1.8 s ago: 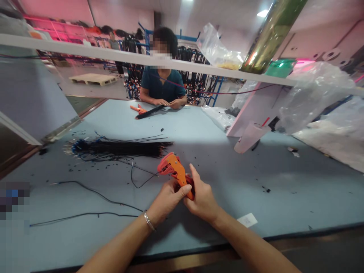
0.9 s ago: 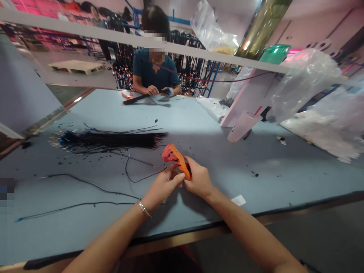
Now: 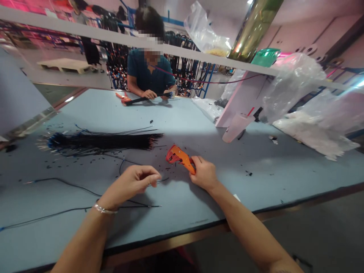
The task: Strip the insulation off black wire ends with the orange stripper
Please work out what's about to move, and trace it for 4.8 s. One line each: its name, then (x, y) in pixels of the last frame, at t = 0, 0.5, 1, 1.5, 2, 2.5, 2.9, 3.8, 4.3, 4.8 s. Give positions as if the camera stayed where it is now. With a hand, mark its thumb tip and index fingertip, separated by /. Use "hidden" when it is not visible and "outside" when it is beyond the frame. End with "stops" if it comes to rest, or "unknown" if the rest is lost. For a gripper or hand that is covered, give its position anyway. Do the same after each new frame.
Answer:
orange wire stripper: (181, 158) (182, 158) (181, 159) (181, 158) (181, 159) (184, 153) (185, 155) (185, 151) stops
thin black wire: (136, 180) (136, 180) (136, 175) (138, 176) (136, 177) (144, 181) (146, 182) (150, 181) (156, 187) (161, 195)
left hand: (160, 176)/(159, 182) (153, 183)/(152, 183) (153, 169)/(151, 172) (158, 170)/(155, 173) (157, 170)/(155, 174) (163, 170)/(164, 171) (165, 172)/(166, 173) (167, 170)/(167, 172) (170, 174)/(170, 175) (172, 180)/(171, 180)
right hand: (193, 170)/(191, 162) (194, 170)/(192, 165) (195, 171)/(192, 163) (193, 172)/(191, 163) (193, 171)/(191, 166) (198, 166)/(195, 160) (197, 165)/(196, 160) (195, 161)/(194, 156) (194, 160)/(192, 156) (194, 158)/(192, 155)

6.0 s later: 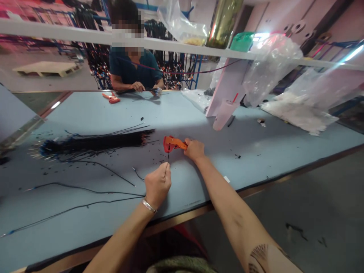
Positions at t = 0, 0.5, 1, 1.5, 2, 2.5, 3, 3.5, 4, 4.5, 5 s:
orange wire stripper: (176, 143) (175, 145) (174, 142) (175, 141) (176, 139) (176, 140) (172, 143) (172, 144) (176, 144) (176, 146) (169, 152)
thin black wire: (159, 180) (159, 189) (161, 174) (142, 169) (147, 170) (142, 172) (141, 170) (148, 172) (146, 172) (142, 170) (143, 172)
left hand: (168, 166)/(169, 170) (170, 176)/(170, 179) (171, 167)/(173, 173) (151, 157)/(152, 154) (155, 160)/(157, 161) (152, 161)/(153, 158) (151, 160)/(153, 163) (160, 165)/(162, 163) (160, 165)/(162, 163) (149, 159)/(152, 163) (154, 163)/(154, 170)
right hand: (186, 148)/(184, 145) (186, 148)/(184, 145) (184, 148)/(184, 144) (185, 148)/(185, 143) (181, 151)/(183, 143) (176, 151)/(178, 145) (168, 154)/(172, 150) (165, 159)/(168, 155) (167, 160)/(166, 151) (172, 162)/(168, 155) (169, 169)/(164, 163)

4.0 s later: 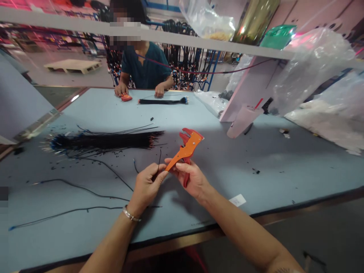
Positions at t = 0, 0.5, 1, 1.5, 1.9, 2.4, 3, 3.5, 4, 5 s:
orange wire stripper: (187, 150) (187, 152) (178, 158) (180, 153) (187, 149) (178, 155) (178, 156) (173, 163) (175, 164) hidden
thin black wire: (151, 177) (147, 175) (148, 178) (139, 173) (141, 171) (138, 171) (137, 174) (137, 175) (138, 175) (145, 177)
left hand: (166, 171)/(169, 169) (156, 165)/(158, 168) (160, 170)/(160, 177) (149, 166)/(150, 174) (152, 165)/(152, 170) (147, 165)/(149, 165) (148, 165)/(149, 167) (150, 164)/(152, 165) (149, 167)/(151, 169) (156, 171)/(157, 176)
right hand: (175, 168)/(175, 157) (181, 171)/(177, 161) (176, 178)/(171, 170) (179, 173)/(175, 165) (190, 167)/(185, 160) (178, 175)/(173, 169) (178, 173)/(174, 170) (180, 179)/(182, 180) (178, 181)/(176, 181) unknown

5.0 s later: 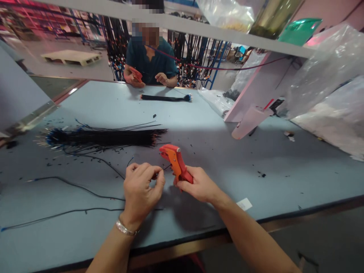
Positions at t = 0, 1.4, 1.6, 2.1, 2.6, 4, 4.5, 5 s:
orange wire stripper: hidden (174, 164) (171, 166) (177, 163) (188, 163) (203, 151) (187, 163) (188, 162)
thin black wire: (149, 178) (152, 178) (151, 178) (154, 176) (154, 174) (153, 175) (134, 171) (133, 169)
left hand: (160, 171)/(161, 177) (164, 172)/(166, 176) (164, 171)/(164, 176) (164, 173)/(167, 174) (160, 168)/(163, 167) (161, 169)/(165, 167) (139, 161)/(144, 158) (138, 162)/(142, 159)

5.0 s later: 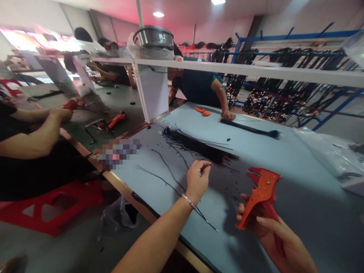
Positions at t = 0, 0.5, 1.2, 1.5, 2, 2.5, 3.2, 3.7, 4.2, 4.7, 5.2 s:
orange wire stripper: (262, 197) (262, 197) (260, 197) (259, 197) (254, 198) (254, 200) (256, 195) (257, 197) (254, 199) (255, 198) (254, 196)
left hand: (208, 167)/(212, 166) (207, 167)/(211, 167) (209, 168)/(213, 168) (211, 170)/(215, 170) (213, 171)/(214, 173) (212, 170)/(215, 173) (214, 167)/(217, 169) (217, 169)/(219, 172) (218, 169)/(220, 172) (219, 170)/(221, 173) (220, 171)/(222, 175)
right hand: (257, 214)/(245, 198) (258, 212)/(248, 200) (254, 212)/(244, 199) (253, 215)/(243, 201) (246, 215)/(239, 203) (246, 214)/(238, 203) (266, 224)/(243, 205) (266, 228)/(243, 208) (262, 229)/(244, 215) (258, 224)/(247, 217) (255, 218)/(252, 222)

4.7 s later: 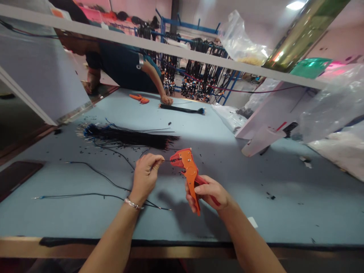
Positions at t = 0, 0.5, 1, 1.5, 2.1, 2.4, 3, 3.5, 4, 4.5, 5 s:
orange wire stripper: (191, 172) (191, 170) (190, 171) (193, 169) (192, 170) (192, 170) (192, 170) (192, 169) (191, 165) (179, 168) (174, 170)
left hand: (161, 160)/(164, 162) (162, 161)/(166, 163) (160, 160)/(163, 161) (160, 160)/(163, 161) (160, 160)/(163, 162) (160, 160)/(163, 161) (160, 161)/(163, 162) (161, 161)/(164, 162) (174, 171)/(171, 178) (193, 184)/(187, 177) (187, 186)/(183, 177)
right hand: (195, 192)/(188, 191) (193, 189)/(193, 191) (195, 192)/(188, 189) (191, 184)/(194, 188) (191, 188)/(193, 190) (190, 188)/(195, 192) (190, 187)/(193, 191) (190, 187)/(192, 190) (184, 180)/(190, 183) (181, 185)/(180, 185) (179, 189)/(173, 184)

